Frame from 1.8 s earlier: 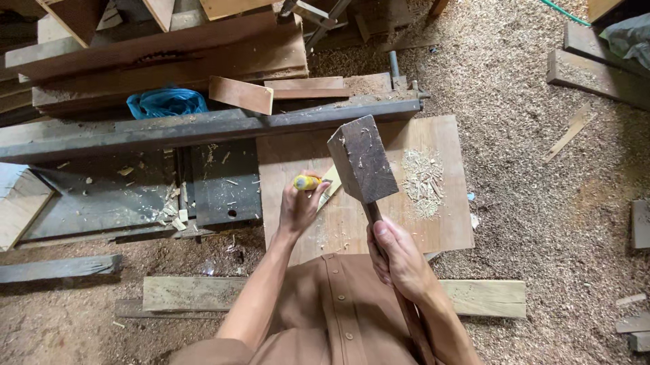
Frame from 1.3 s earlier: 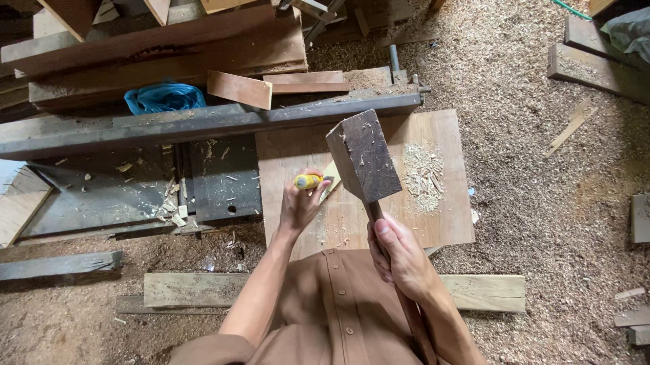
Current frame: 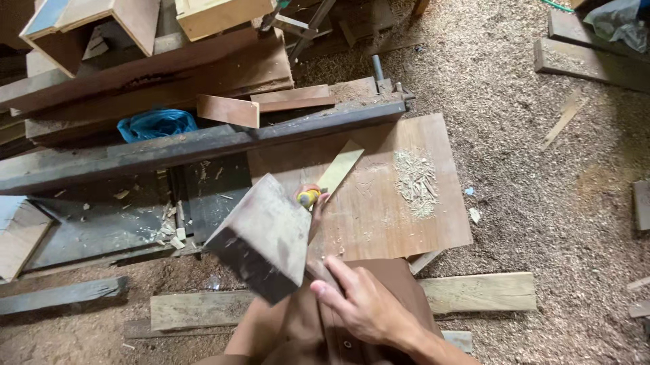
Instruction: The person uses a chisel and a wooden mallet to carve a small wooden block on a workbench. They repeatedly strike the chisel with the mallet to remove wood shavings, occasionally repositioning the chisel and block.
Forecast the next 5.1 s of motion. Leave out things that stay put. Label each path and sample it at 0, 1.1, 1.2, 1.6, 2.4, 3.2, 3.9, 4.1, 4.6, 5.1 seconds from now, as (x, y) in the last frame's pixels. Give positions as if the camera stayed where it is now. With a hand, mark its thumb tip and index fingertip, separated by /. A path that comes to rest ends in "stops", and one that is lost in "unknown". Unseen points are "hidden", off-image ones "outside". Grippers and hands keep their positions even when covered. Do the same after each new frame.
wooden mallet: (266, 241) (281, 224) (286, 215) (286, 226) (296, 226) (288, 226) (272, 239) (289, 211) (285, 214) (293, 216)
yellow-handled chisel: (310, 196) (316, 190) (324, 190) (320, 197) (320, 192) (320, 190) (309, 185) (312, 185) stops
right hand: (317, 280)/(326, 277) (323, 267)/(335, 269) (327, 263)/(342, 266) (327, 270)/(337, 262) (333, 267)/(344, 275) (331, 270)/(340, 269) (330, 295)/(338, 276) (333, 270)/(340, 257) (337, 274)/(340, 260) (339, 275)/(335, 258)

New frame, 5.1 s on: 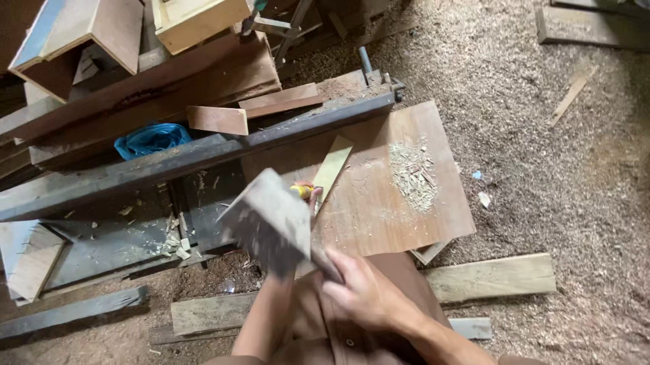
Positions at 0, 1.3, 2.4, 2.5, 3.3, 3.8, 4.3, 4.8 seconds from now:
wooden mallet: (272, 227) (265, 228) (265, 228) (255, 237) (272, 220) (363, 173) (337, 186) (329, 190)
yellow-handled chisel: (303, 191) (283, 183) (305, 190) (302, 188) (304, 182) (306, 171) (311, 174) hidden
left hand: (309, 197)/(303, 184) (291, 194)/(285, 183) (313, 194)/(307, 182) (314, 195)/(308, 183) (299, 195)/(292, 184) (315, 180)/(314, 169) (315, 183)/(320, 162) (309, 189)/(323, 172)
right hand: (323, 283)/(319, 265) (322, 282)/(323, 264) (324, 281)/(323, 257) (322, 290)/(328, 270) (329, 280)/(337, 275) (365, 244)/(371, 249) (350, 253)/(359, 256) (346, 255)/(356, 257)

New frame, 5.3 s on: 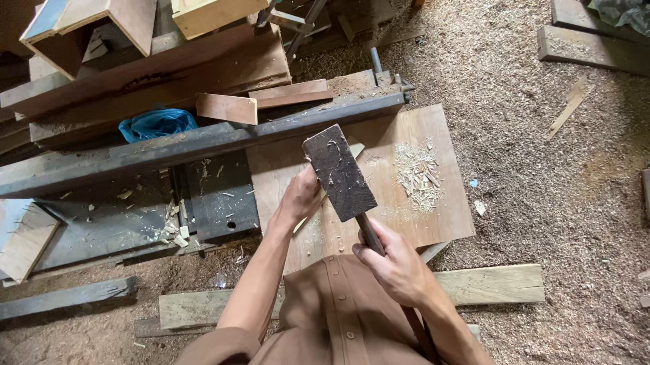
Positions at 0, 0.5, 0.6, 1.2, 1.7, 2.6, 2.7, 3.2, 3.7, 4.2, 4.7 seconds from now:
wooden mallet: (343, 182) (348, 180) (354, 180) (343, 180) (357, 184) (351, 168) (357, 182) (352, 187) (335, 172) (333, 176) (365, 166)
yellow-handled chisel: hidden hidden hidden hidden hidden hidden (328, 176) hidden hidden hidden (306, 174)
right hand: (359, 249)/(367, 252) (356, 247)/(361, 249) (355, 248)/(361, 249) (355, 246)/(359, 247) (355, 251)/(358, 253) (360, 246)/(367, 252) (362, 249)/(365, 249) (356, 247)/(360, 252) (353, 238)/(360, 240) (360, 242)/(367, 241) (370, 240)/(376, 243)

